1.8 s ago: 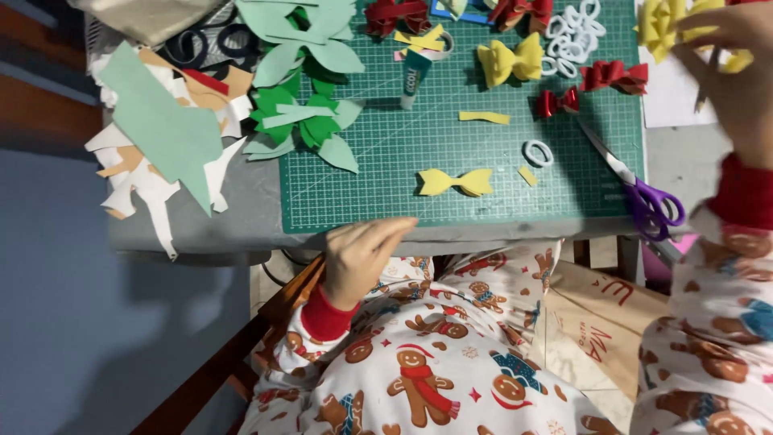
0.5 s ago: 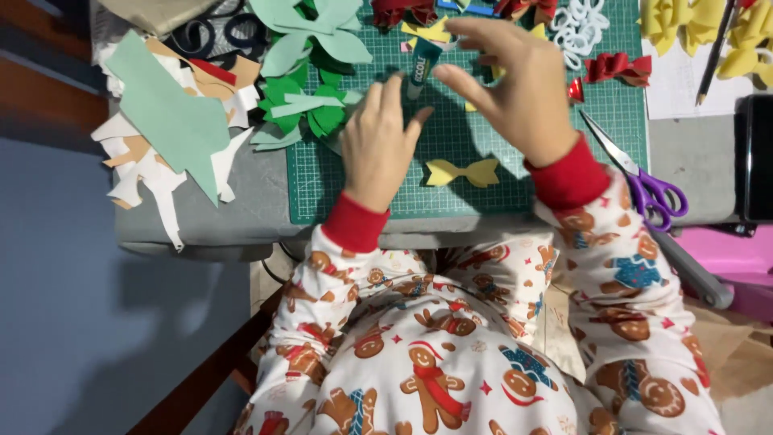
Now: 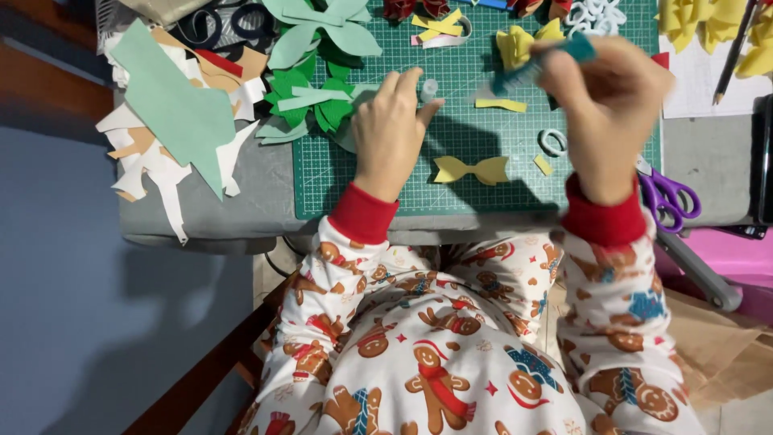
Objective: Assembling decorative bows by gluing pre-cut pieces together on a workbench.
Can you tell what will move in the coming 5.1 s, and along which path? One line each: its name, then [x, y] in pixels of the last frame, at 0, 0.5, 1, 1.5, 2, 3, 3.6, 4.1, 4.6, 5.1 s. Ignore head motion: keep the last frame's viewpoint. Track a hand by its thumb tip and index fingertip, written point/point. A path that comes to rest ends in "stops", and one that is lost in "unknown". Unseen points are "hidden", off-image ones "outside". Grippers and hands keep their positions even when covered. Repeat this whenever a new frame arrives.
teal glue tube: [540, 65] [577, 140] [555, 146] [530, 155] [525, 156] [527, 158] [532, 158] [529, 72] [451, 68] [449, 73]
left hand: [438, 100]/[414, 75] [497, 246]/[479, 185] [523, 240]/[490, 165] [521, 239]/[491, 170] [514, 239]/[493, 170] [515, 239]/[495, 169] [517, 240]/[503, 169] [516, 241]/[506, 167] stops
right hand: [547, 60]/[546, 53] [627, 136]/[608, 127] [580, 141]/[565, 137] [539, 147]/[537, 149] [533, 148]/[533, 152] [534, 149]/[536, 152] [537, 151]/[543, 155] [533, 81]/[537, 59] [465, 66]/[471, 50] [547, 81]/[549, 55]

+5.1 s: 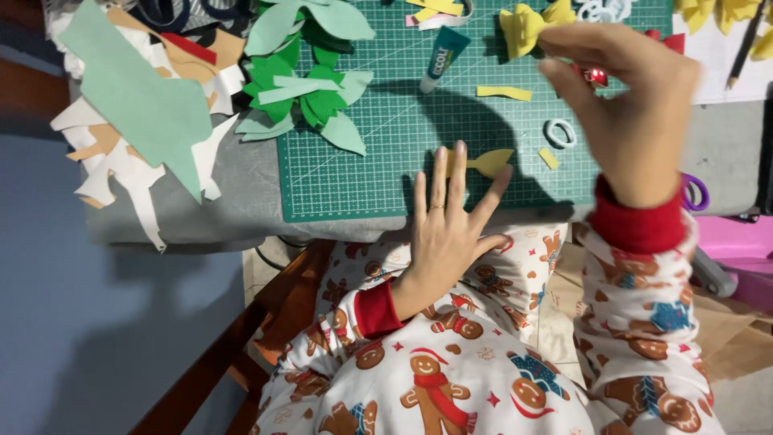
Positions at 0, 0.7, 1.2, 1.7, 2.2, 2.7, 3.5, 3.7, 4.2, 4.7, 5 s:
white elastic hair tie: [559, 133] [532, 165] [508, 185] [509, 204] [501, 218] [499, 203] [496, 167] [491, 161] [484, 164] stops
left hand: [511, 241]/[509, 169] [520, 187]/[520, 150] [492, 184]/[496, 167] [491, 202]/[492, 182] [489, 215]/[491, 198] [495, 208]/[487, 193] [482, 169]/[480, 154] [475, 162]/[470, 156] [465, 163]/[459, 160] [464, 165]/[458, 159] [465, 179]/[473, 173]
right hand: [554, 75]/[558, 45] [547, 163]/[561, 153] [510, 192]/[525, 177] [511, 199]/[538, 187] [501, 213]/[521, 197] [498, 207]/[516, 186] [500, 170]/[514, 153] [499, 163]/[515, 146] [492, 167]/[512, 145] stops

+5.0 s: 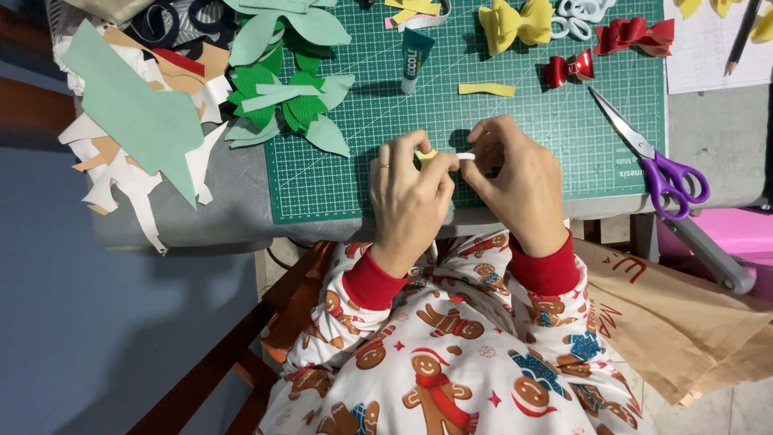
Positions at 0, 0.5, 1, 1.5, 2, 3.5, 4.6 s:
left hand: [441, 172]/[447, 165] [438, 181]/[448, 160] [438, 184]/[442, 163] [438, 184]/[440, 166] [437, 196]/[441, 163] [444, 231]/[445, 164] [445, 234]/[444, 165]
right hand: [464, 159]/[479, 138] [464, 160]/[481, 137] [473, 171]/[465, 163] [472, 177]/[464, 169] [478, 187]/[466, 170] [468, 236]/[464, 163] [470, 239]/[464, 163]

